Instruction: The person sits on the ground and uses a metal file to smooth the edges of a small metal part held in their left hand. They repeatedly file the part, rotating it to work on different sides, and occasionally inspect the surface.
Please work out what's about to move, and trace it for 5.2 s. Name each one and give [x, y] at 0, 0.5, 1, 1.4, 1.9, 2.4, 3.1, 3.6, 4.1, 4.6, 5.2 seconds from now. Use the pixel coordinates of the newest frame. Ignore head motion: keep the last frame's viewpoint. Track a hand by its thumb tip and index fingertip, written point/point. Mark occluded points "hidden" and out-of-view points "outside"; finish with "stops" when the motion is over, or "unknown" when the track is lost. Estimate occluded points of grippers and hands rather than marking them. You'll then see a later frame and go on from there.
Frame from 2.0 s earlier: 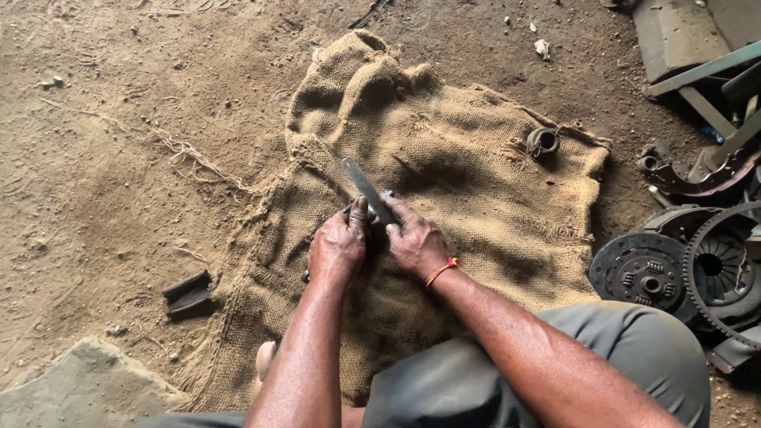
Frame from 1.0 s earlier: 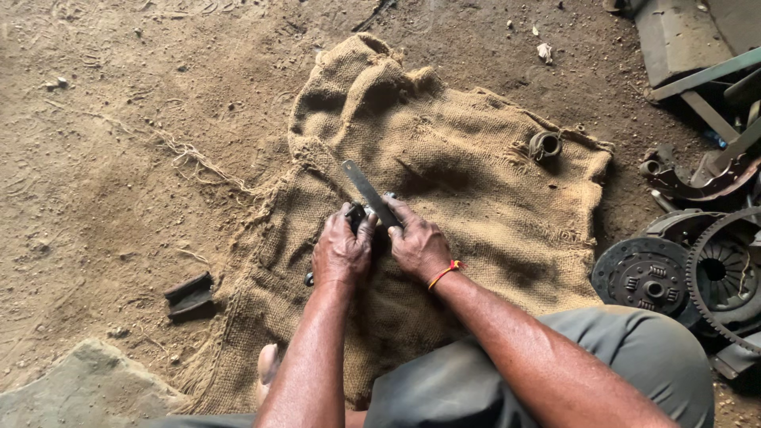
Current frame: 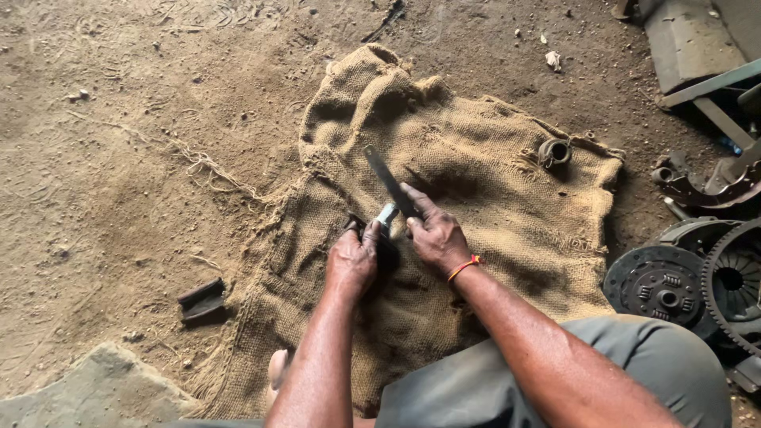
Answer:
long flat metal file blade: [392, 185] [386, 196] [370, 207] [370, 207] [370, 212] [370, 199] [369, 204] [372, 211] [377, 209] [373, 205] [377, 214]
left hand: [375, 223]/[365, 249] [367, 224]/[356, 252] [364, 221]/[356, 242] [365, 223]/[356, 241] [364, 221]/[353, 230] [360, 222]/[355, 239] [362, 216]/[351, 229] [363, 215]/[351, 222] [362, 217]/[353, 233] [361, 217]/[356, 233] [359, 217]/[353, 224]
right hand: [412, 221]/[405, 187] [408, 232]/[402, 197] [399, 241]/[388, 206] [402, 237]/[385, 203] [394, 240]/[380, 206] [397, 220]/[381, 190] [404, 228]/[382, 195] [412, 238]/[391, 210] [416, 231]/[396, 205] [413, 229]/[390, 197] [421, 247]/[392, 213]

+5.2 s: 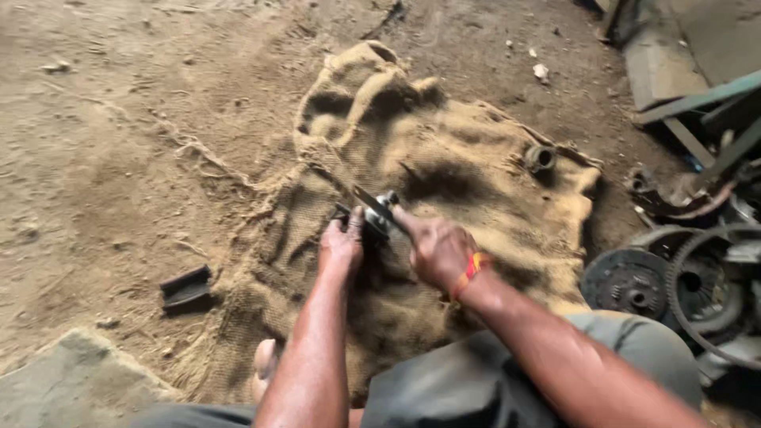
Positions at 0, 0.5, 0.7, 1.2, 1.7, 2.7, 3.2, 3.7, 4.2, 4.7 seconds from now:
long flat metal file blade: [379, 208] [438, 177] [437, 184] [410, 199] [413, 198] [412, 198] [390, 216] [393, 220] [394, 216] [393, 222]
small flanged metal cylinder part: [373, 222] [350, 187] [354, 206] [370, 226] [350, 217] [379, 229] stops
left hand: [358, 211]/[349, 219] [357, 201]/[334, 174] [362, 216]/[345, 194] [367, 243]/[342, 229] [351, 252]/[320, 228] [384, 251]/[357, 206] [386, 249]/[346, 205] [387, 253]/[347, 206] [390, 252]/[345, 205] [382, 259]/[346, 206]
right hand: [421, 242]/[394, 207] [457, 214]/[455, 179] [455, 217]/[450, 181] [439, 236]/[439, 189] [430, 237]/[424, 209] [432, 227]/[427, 209] [416, 243]/[402, 213] [415, 241]/[401, 214] [428, 243]/[411, 213] [432, 253]/[406, 218]

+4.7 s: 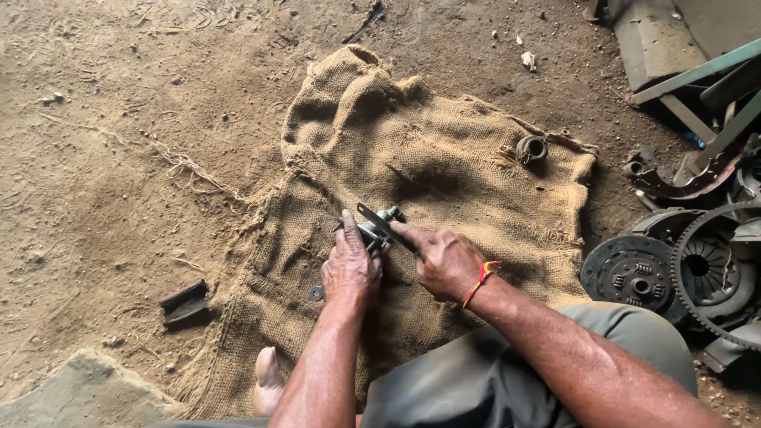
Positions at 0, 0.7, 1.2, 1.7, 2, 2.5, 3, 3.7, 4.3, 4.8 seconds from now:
long flat metal file blade: [383, 225] [372, 219] [369, 215] [364, 211] [373, 221] [398, 202] [381, 217] [383, 219] [380, 220] [376, 218]
right hand: [424, 253]/[396, 220] [417, 261]/[387, 227] [419, 251]/[391, 223] [401, 247]/[379, 216] [416, 261]/[390, 227] [422, 234]/[410, 195] [405, 245]/[390, 215] [410, 249]/[399, 220] [401, 247]/[388, 219] [401, 244]/[392, 217]

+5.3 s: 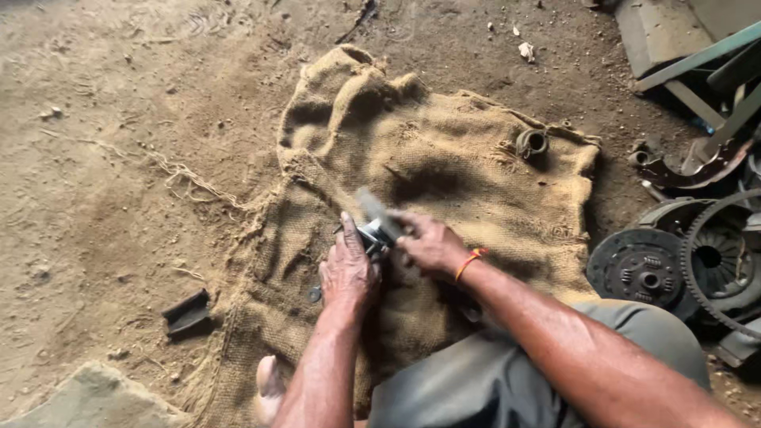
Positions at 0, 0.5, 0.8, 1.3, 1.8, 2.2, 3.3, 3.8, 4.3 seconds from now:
long flat metal file blade: [380, 214] [377, 217] [377, 215] [388, 211] [396, 197] [375, 217] [385, 208] [393, 198] [386, 207]
small flanged metal cylinder part: [372, 238] [368, 236] [370, 235] [370, 235] [369, 230] [368, 239] [369, 234] [369, 231] [354, 229]
right hand: [400, 241]/[389, 211] [397, 242]/[384, 212] [400, 241]/[386, 211] [410, 237]/[390, 210] [409, 226]/[404, 195] [391, 239]/[379, 209] [397, 233]/[390, 202] [404, 229]/[400, 200] [400, 236]/[393, 202]

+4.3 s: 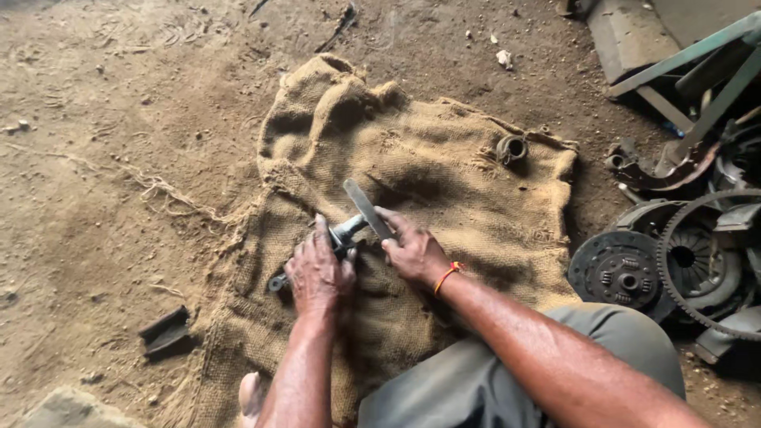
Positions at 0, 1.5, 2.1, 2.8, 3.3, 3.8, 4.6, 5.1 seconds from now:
long flat metal file blade: [371, 214] [359, 206] [395, 188] [452, 159] [453, 177] [471, 172] [460, 171] [453, 161]
small flanged metal cylinder part: [340, 237] [342, 234] [342, 237] [366, 243] stops
left hand: [352, 255]/[314, 216] [343, 236]/[332, 228] [346, 238]/[320, 225] [376, 264]/[342, 229] [375, 264]/[343, 227] [371, 266]/[328, 234] [372, 269]/[327, 234] [376, 264]/[331, 232]
right hand: [386, 243]/[378, 209] [390, 237]/[371, 202] [396, 217]/[400, 181] [399, 207]/[408, 198] [387, 224]/[388, 222] [404, 205]/[407, 211] [396, 210]/[397, 208] [393, 209]/[396, 206]

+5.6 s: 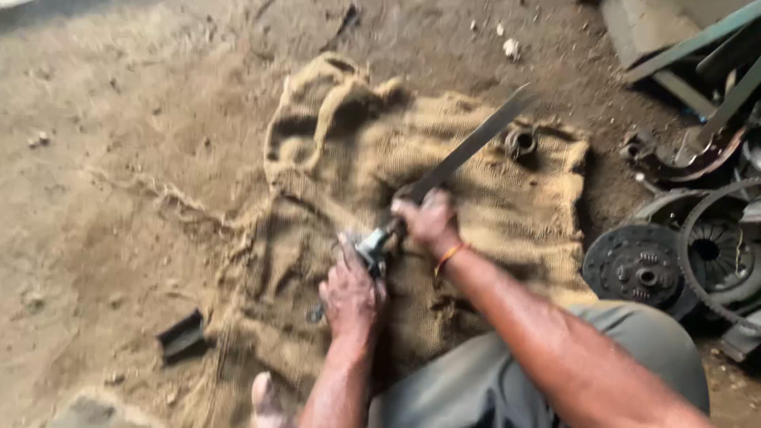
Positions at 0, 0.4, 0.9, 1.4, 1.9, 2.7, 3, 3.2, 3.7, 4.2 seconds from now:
long flat metal file blade: [461, 153] [462, 160] [461, 153] [438, 168] [454, 160] [434, 173] [424, 170] [427, 168] [429, 183] [462, 277]
left hand: [379, 272]/[336, 236] [377, 269]/[331, 238] [376, 275]/[334, 236] [373, 277]/[337, 235] [376, 269]/[333, 234] [369, 271]/[333, 234] [371, 270]/[334, 235] [367, 274]/[337, 232] [367, 273]/[337, 231] [358, 269]/[332, 230]
right hand: [395, 200]/[404, 190] [401, 203]/[404, 200] [398, 199]/[397, 199] [377, 221]/[376, 216] [385, 216]/[383, 211] [381, 235]/[379, 228] [385, 237]/[384, 235] [374, 227]/[375, 220] [376, 235]/[375, 231] [390, 273]/[380, 259]

